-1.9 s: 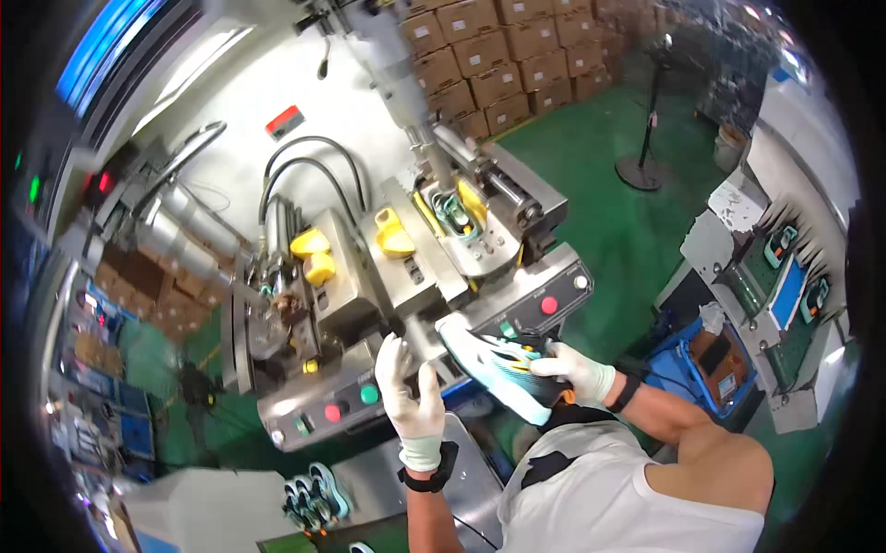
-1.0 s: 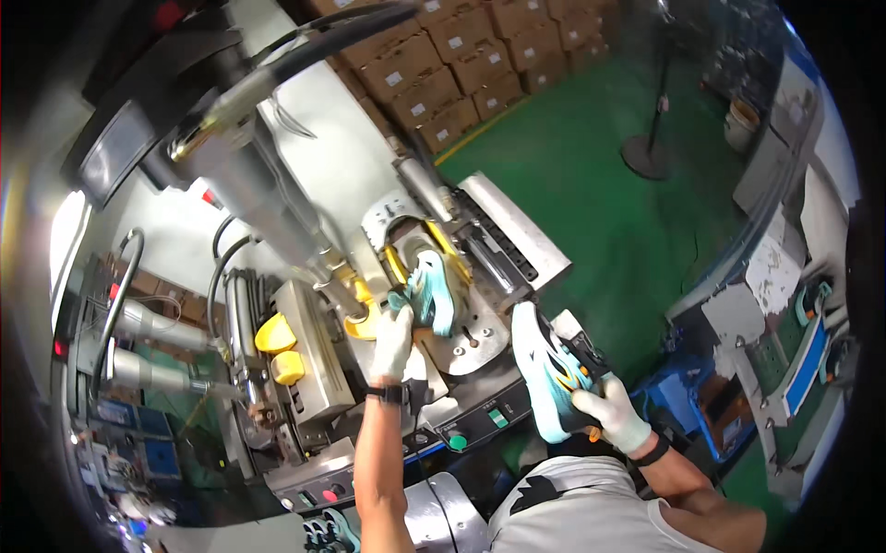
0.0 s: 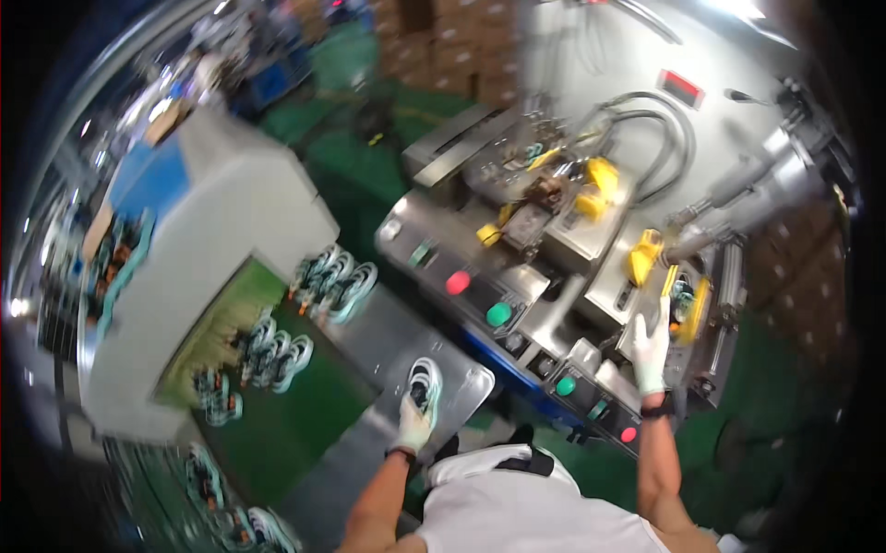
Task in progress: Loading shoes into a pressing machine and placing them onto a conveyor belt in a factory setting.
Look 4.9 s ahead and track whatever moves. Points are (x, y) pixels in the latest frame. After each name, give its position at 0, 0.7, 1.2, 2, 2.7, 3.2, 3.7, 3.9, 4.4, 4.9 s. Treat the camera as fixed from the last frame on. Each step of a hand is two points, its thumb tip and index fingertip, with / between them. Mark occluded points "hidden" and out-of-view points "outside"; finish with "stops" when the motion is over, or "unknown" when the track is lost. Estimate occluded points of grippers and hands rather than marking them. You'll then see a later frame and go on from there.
black and turquoise sneaker: (292, 362) (300, 355) (350, 400) (581, 337) (619, 296) (598, 274) (527, 193) (553, 198) (516, 194) (504, 196)
black and turquoise sneaker: hidden hidden hidden (551, 166) (529, 174) (511, 184) (396, 301) (374, 357) (385, 407) (394, 395)
left hand: (430, 409)/(416, 393) (308, 369)/(297, 355) (346, 399)/(346, 401) (477, 320)/(475, 293) (518, 188)/(505, 176) (487, 180)/(487, 184) (367, 331)/(363, 315) (359, 382)/(350, 369) (406, 430)/(381, 423) (416, 420)/(391, 403)
right hand: (642, 321)/(665, 297) (533, 468)/(565, 447) (501, 456)/(520, 451) (588, 386)/(567, 347) (607, 344)/(603, 309) (592, 312)/(587, 295) (527, 181)/(529, 181) (538, 198)/(545, 200) (499, 193)/(504, 189) (451, 388)/(470, 353)

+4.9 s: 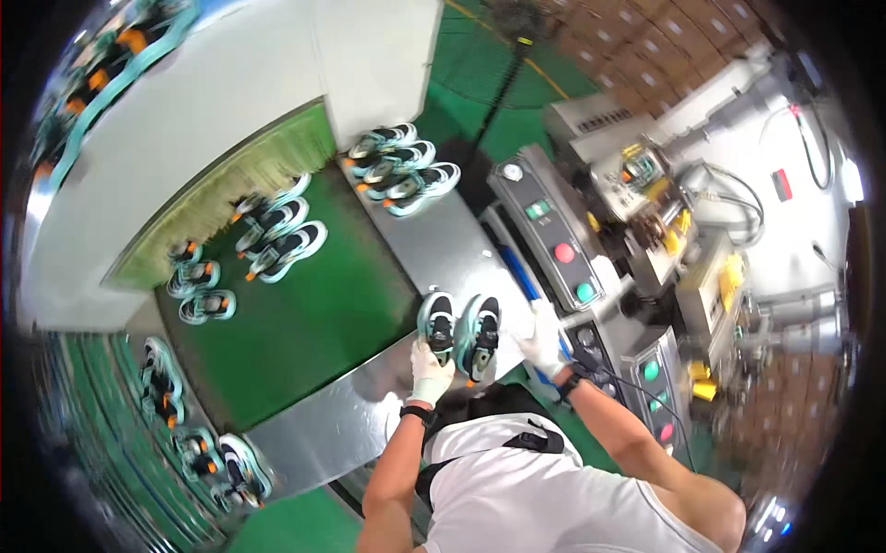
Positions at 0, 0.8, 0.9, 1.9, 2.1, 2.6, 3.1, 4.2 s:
black and turquoise sneaker: (479, 337) (593, 471) (597, 483) outside outside hidden hidden hidden
black and turquoise sneaker: (438, 326) (602, 432) (609, 446) outside outside hidden hidden hidden
black and turquoise sneaker: (288, 250) (288, 250) (288, 250) (288, 250) (288, 250) (288, 250) (367, 316) (709, 449)
left hand: (451, 359)/(422, 332) (564, 434)/(573, 414) (574, 444)/(583, 426) (583, 546)/(595, 539) (527, 424)/(524, 411) (279, 239)/(270, 227) (370, 322)/(355, 311) (723, 360)/(726, 344)
right hand: (509, 334)/(536, 300) (594, 479)/(591, 473) (597, 491)/(592, 486) outside (547, 493)/(550, 489) (540, 448)/(543, 448) (510, 391)/(517, 381) (706, 465)/(699, 439)

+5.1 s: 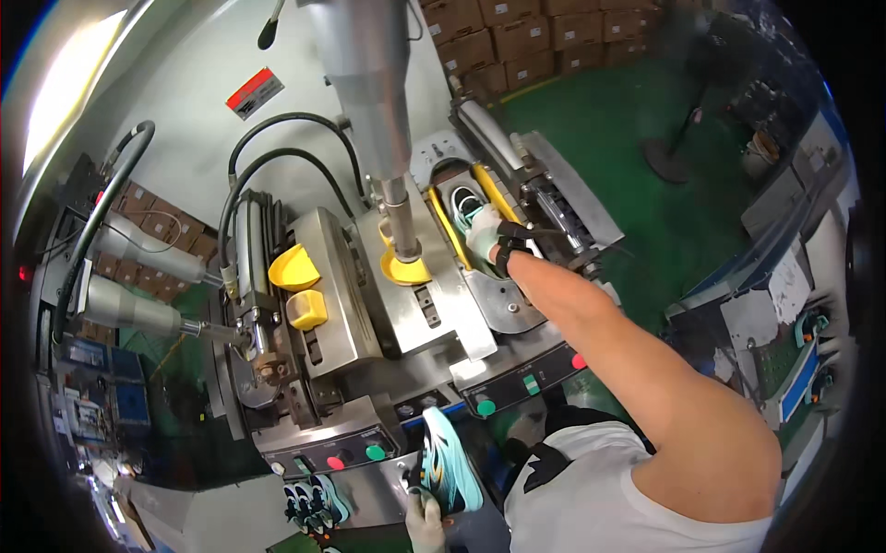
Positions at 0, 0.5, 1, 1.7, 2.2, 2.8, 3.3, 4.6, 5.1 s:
black and turquoise sneaker: (446, 463) (425, 490) stops
black and turquoise sneaker: hidden hidden hidden (254, 334) (254, 334) (254, 334) (254, 334) (283, 480) (404, 508)
black and turquoise sneaker: (469, 212) (477, 190) stops
black and turquoise sneaker: hidden outside outside outside (356, 460) (349, 465) (333, 453) (256, 370) (277, 318)
left hand: (433, 494)/(425, 485) (458, 491)/(427, 495) outside outside/(417, 544) (356, 473)/(337, 458) (368, 476)/(343, 460) (269, 402)/(249, 387) (292, 503)/(278, 496) (440, 509)/(413, 516)
right hand: (474, 226)/(491, 206) (458, 331)/(449, 290) (518, 424)/(498, 398) (447, 516)/(448, 503) (428, 449)/(399, 425) (433, 442)/(404, 425) (411, 442)/(394, 412) (267, 342)/(269, 340) (285, 311)/(292, 298)

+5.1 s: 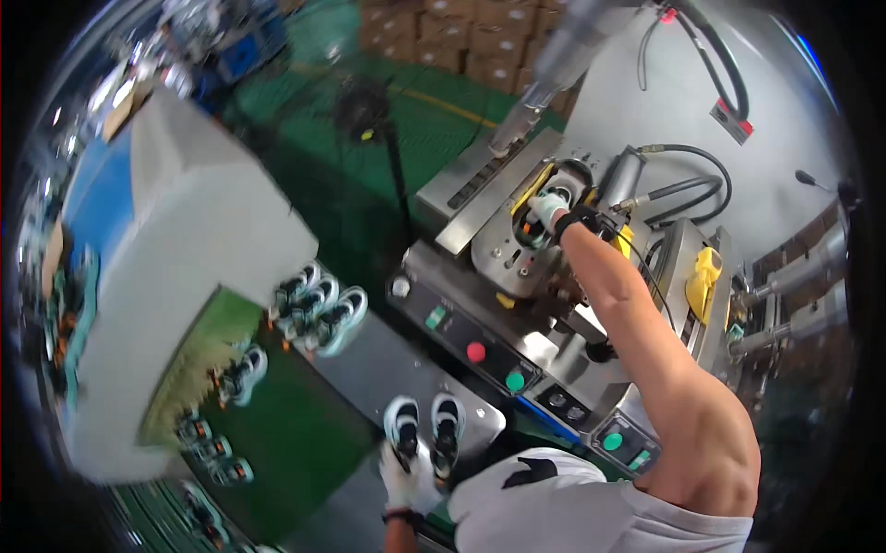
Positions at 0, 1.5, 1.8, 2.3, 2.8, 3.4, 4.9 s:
black and turquoise sneaker: (446, 435) (585, 551) outside outside outside hidden hidden
black and turquoise sneaker: (401, 430) (578, 533) outside outside hidden hidden hidden
black and turquoise sneaker: (735, 333) hidden hidden hidden hidden hidden (675, 322)
black and turquoise sneaker: (242, 376) (242, 376) (242, 376) (242, 376) (242, 376) (246, 394) (705, 483)
left hand: (419, 460)/(388, 440) (546, 546)/(552, 528) outside outside (377, 417)/(369, 409) (252, 414)/(238, 403) (669, 330)/(669, 316)
right hand: (527, 206)/(539, 207) outside outside unknown

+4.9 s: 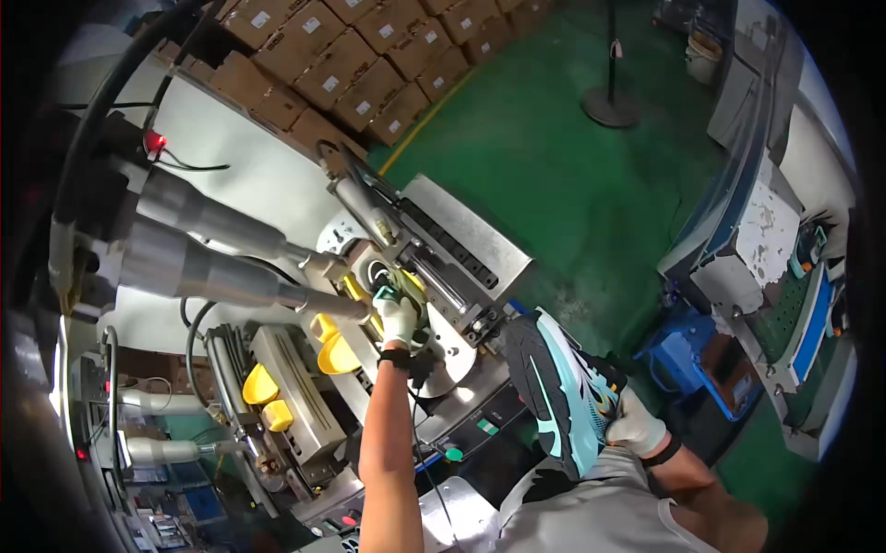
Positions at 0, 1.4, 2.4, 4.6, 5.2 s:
black and turquoise sneaker: (386, 288) (449, 533) (381, 550) stops
black and turquoise sneaker: hidden hidden hidden (288, 413) (362, 520)
black and turquoise sneaker: (561, 391) (409, 235) stops
black and turquoise sneaker: outside outside outside (373, 479) (288, 453)
left hand: (393, 299)/(380, 291) (466, 534)/(454, 537) outside (276, 430)/(275, 427) outside/(343, 547)
right hand: (589, 421)/(575, 398) (473, 459)/(439, 443) (524, 486)/(516, 466) (378, 497)/(378, 462) (273, 451)/(274, 446)

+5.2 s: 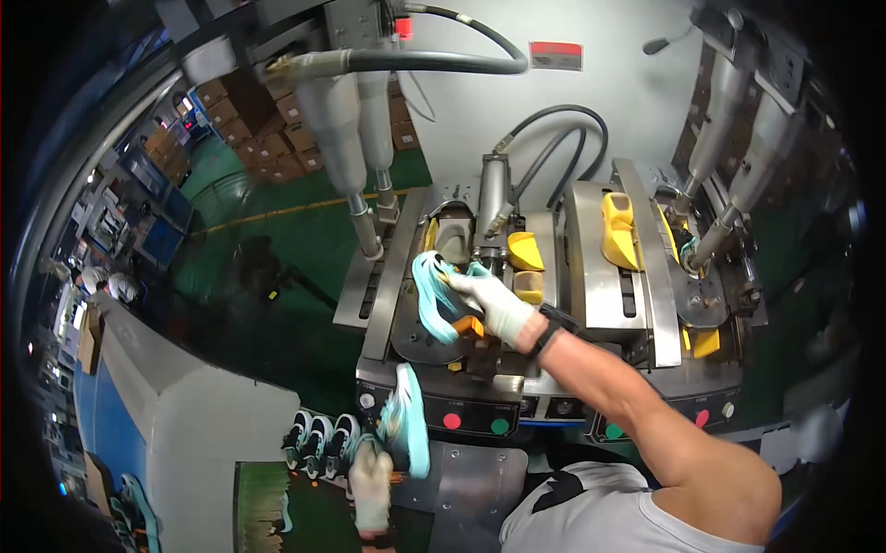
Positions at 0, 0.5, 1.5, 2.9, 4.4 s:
black and turquoise sneaker: (401, 422) (439, 484) (429, 445) hidden hidden
black and turquoise sneaker: (446, 294) (461, 251) (428, 264) hidden hidden
black and turquoise sneaker: (282, 514) (282, 514) (268, 499) (702, 451) (755, 398)
left hand: (389, 457)/(379, 440) (434, 509)/(408, 501) (278, 497)/(261, 491) (655, 442)/(663, 411) (700, 376)/(690, 335)
right hand: (452, 278)/(449, 274) (441, 254)/(448, 252) (521, 425)/(503, 394) (716, 459)/(689, 441) (750, 422)/(738, 396)

